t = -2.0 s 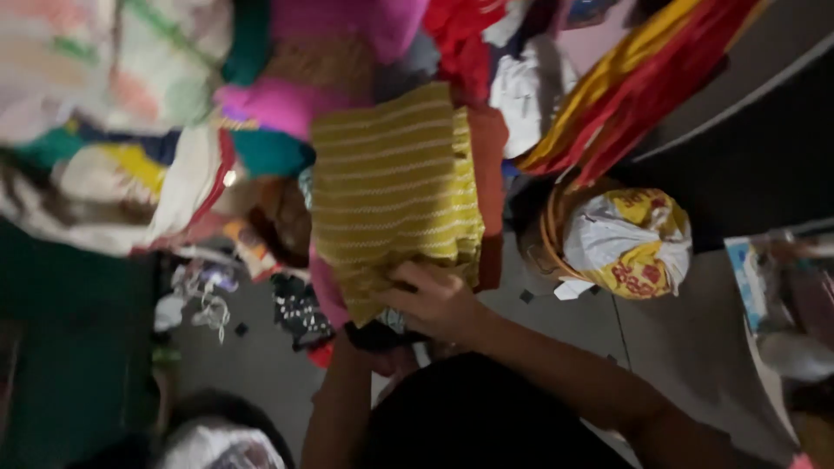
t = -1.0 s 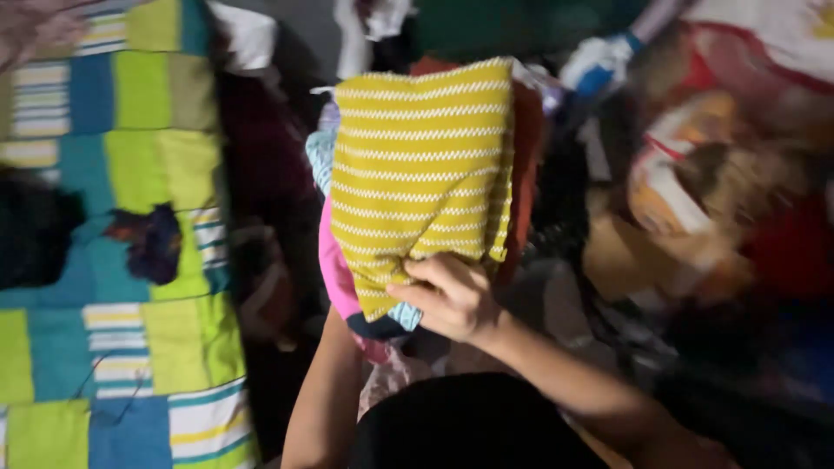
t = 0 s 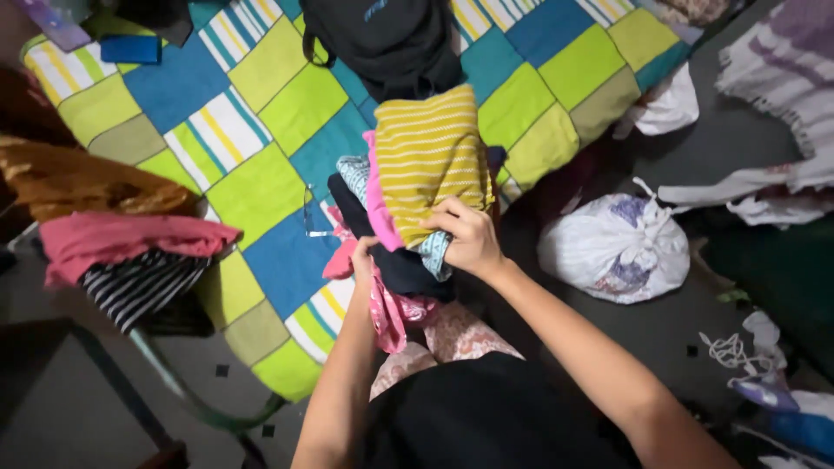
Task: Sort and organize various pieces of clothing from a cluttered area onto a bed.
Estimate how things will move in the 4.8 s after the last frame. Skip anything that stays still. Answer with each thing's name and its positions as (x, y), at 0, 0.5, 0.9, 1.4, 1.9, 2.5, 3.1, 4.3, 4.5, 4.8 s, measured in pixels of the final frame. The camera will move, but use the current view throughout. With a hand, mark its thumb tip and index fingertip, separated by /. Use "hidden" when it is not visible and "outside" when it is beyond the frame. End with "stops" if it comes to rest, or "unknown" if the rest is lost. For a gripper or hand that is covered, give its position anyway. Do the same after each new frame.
stack of folded clothes with yellow striped top: (414, 202) (419, 177) (421, 181) (419, 178) (418, 178) (418, 171) (418, 171) (418, 171) hidden hidden
thin-framed eyeglasses: (314, 214) (314, 214) (314, 214) (314, 214) (306, 214) (262, 257) (246, 289) hidden hidden hidden
left hand: (374, 236)/(386, 233) (401, 180)/(398, 192) (342, 237)/(337, 224) (305, 252)/(301, 248) (307, 242)/(306, 244) (260, 268)/(252, 270) (264, 312)/(263, 302) outside outside outside
right hand: (428, 234)/(427, 223) (430, 171)/(418, 166) (411, 202)/(403, 182) (384, 229)/(379, 204) (349, 228)/(359, 203) (281, 251)/(286, 254) (266, 292)/(262, 297) outside outside outside

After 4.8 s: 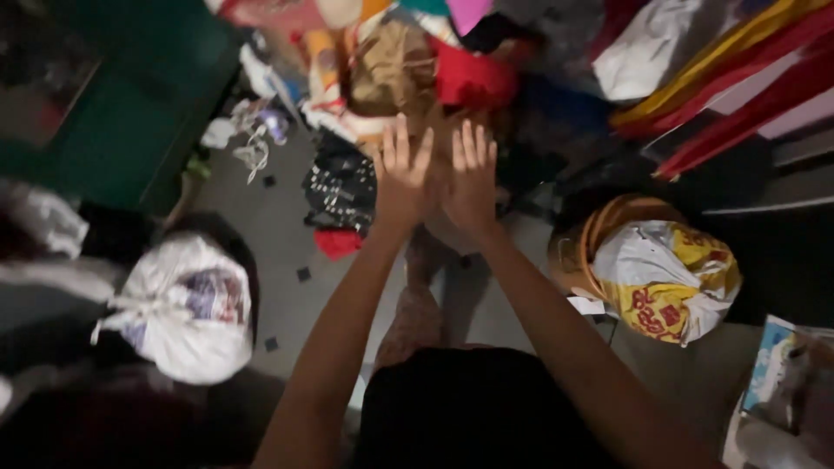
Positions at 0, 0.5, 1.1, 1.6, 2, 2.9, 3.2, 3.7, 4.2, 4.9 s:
bundle of pink patterned and teal clothes: (450, 13) (450, 13) outside outside (437, 4) (429, 42) (434, 45) (455, 28) (455, 44) (449, 83)
left hand: (441, 169)/(428, 123) outside outside outside outside (404, 4)/(415, 11) (400, 19)/(414, 21) (389, 10)/(406, 5) (363, 26)/(378, 19) (308, 98)/(323, 86)
right hand: (444, 167)/(460, 127) (475, 24)/outside outside (459, 0)/outside (456, 52)/outside outside outside (419, 74)/(415, 38) outside/(509, 0) (504, 79)/(482, 79)

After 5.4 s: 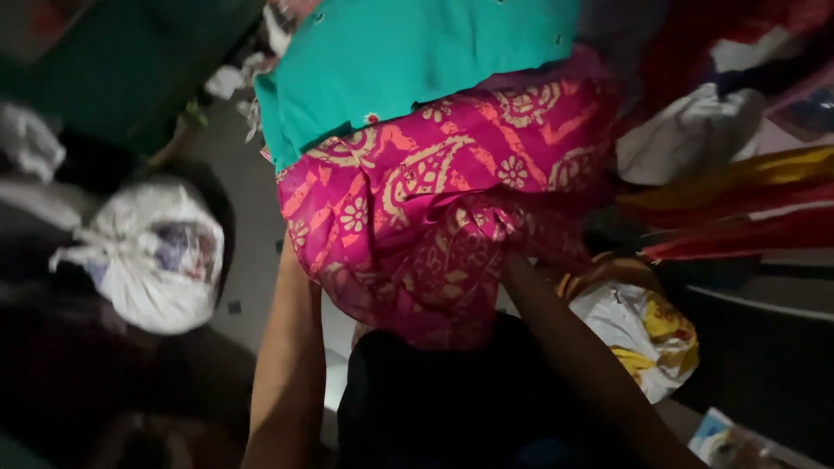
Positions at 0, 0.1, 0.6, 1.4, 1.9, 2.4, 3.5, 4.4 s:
bundle of pink patterned and teal clothes: (437, 163) (396, 194) (176, 356) outside outside outside outside hidden
left hand: (291, 210)/(304, 189) (258, 254)/(269, 230) outside/(124, 449) outside outside outside (42, 400)/outside (404, 304)/(408, 264)
right hand: (522, 212)/(498, 202) (491, 222)/(468, 214) (325, 306)/(314, 309) (29, 458)/(48, 462) outside outside (16, 410)/outside (418, 303)/(443, 271)

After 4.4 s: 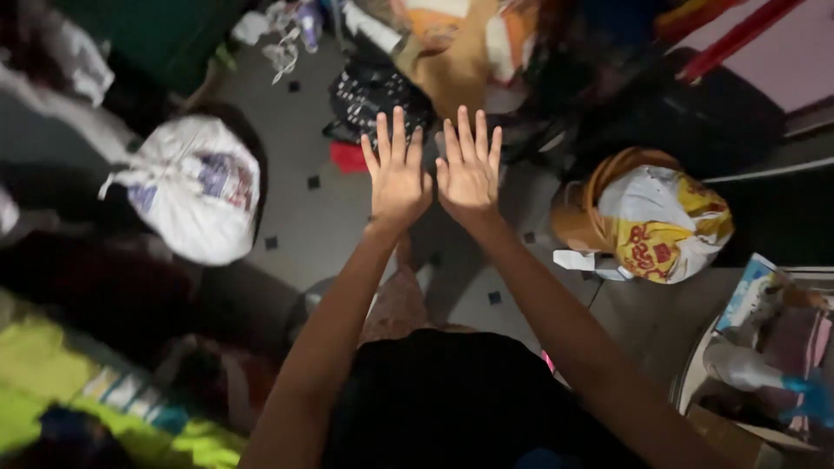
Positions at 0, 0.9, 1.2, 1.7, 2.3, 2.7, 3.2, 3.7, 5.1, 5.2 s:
left hand: (427, 168)/(417, 127) outside outside outside outside outside outside outside outside outside
right hand: (439, 163)/(450, 120) outside outside outside outside outside outside outside outside outside

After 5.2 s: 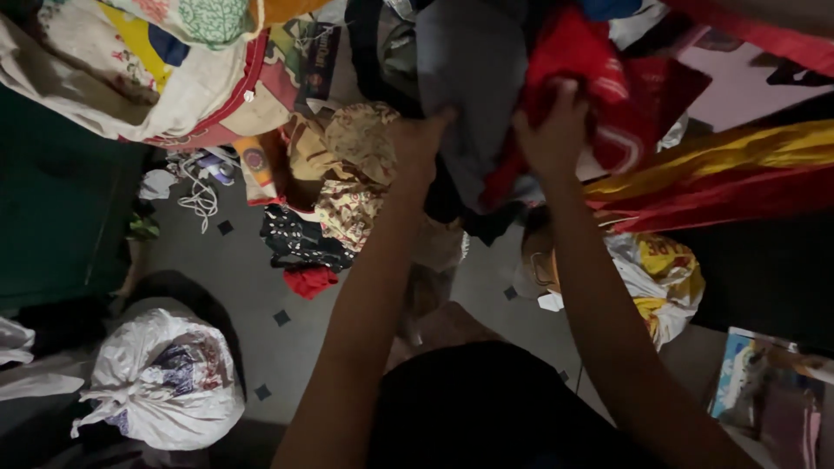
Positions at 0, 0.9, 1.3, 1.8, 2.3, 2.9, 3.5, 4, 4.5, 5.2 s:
bundle of grey, olive, black and red clothes: (489, 98) (483, 95) (483, 103) (476, 105) (423, 171) outside outside outside outside outside
left hand: (451, 115)/(441, 112) (432, 99)/(419, 96) (438, 113)/(421, 105) (441, 133)/(409, 102) (407, 249)/(387, 215) outside outside outside outside outside
right hand: (518, 114)/(567, 80) (482, 102)/(561, 42) (477, 119)/(551, 69) (541, 76)/(577, 54) (501, 160)/(510, 129) outside outside outside outside outside

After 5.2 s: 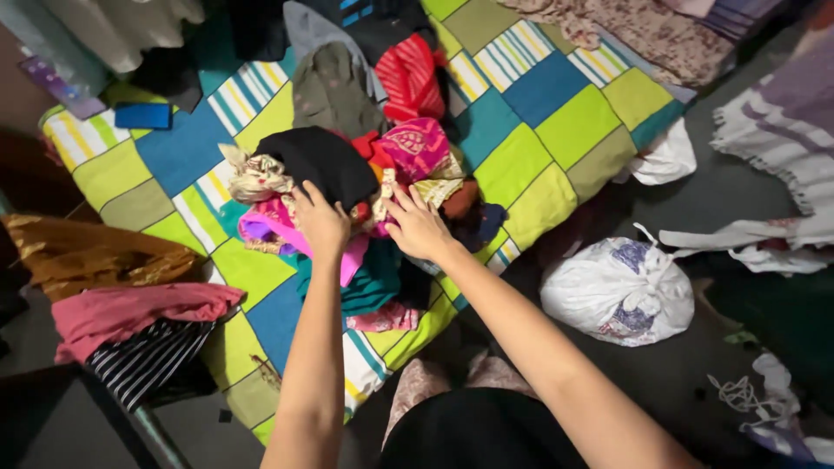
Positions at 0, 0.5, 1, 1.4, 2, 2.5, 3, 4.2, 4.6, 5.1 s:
left hand: (341, 203)/(304, 181) (548, 234)/(547, 202) outside outside outside outside outside outside outside outside
right hand: (389, 228)/(384, 199) (564, 250)/(575, 223) outside outside outside outside outside outside outside outside

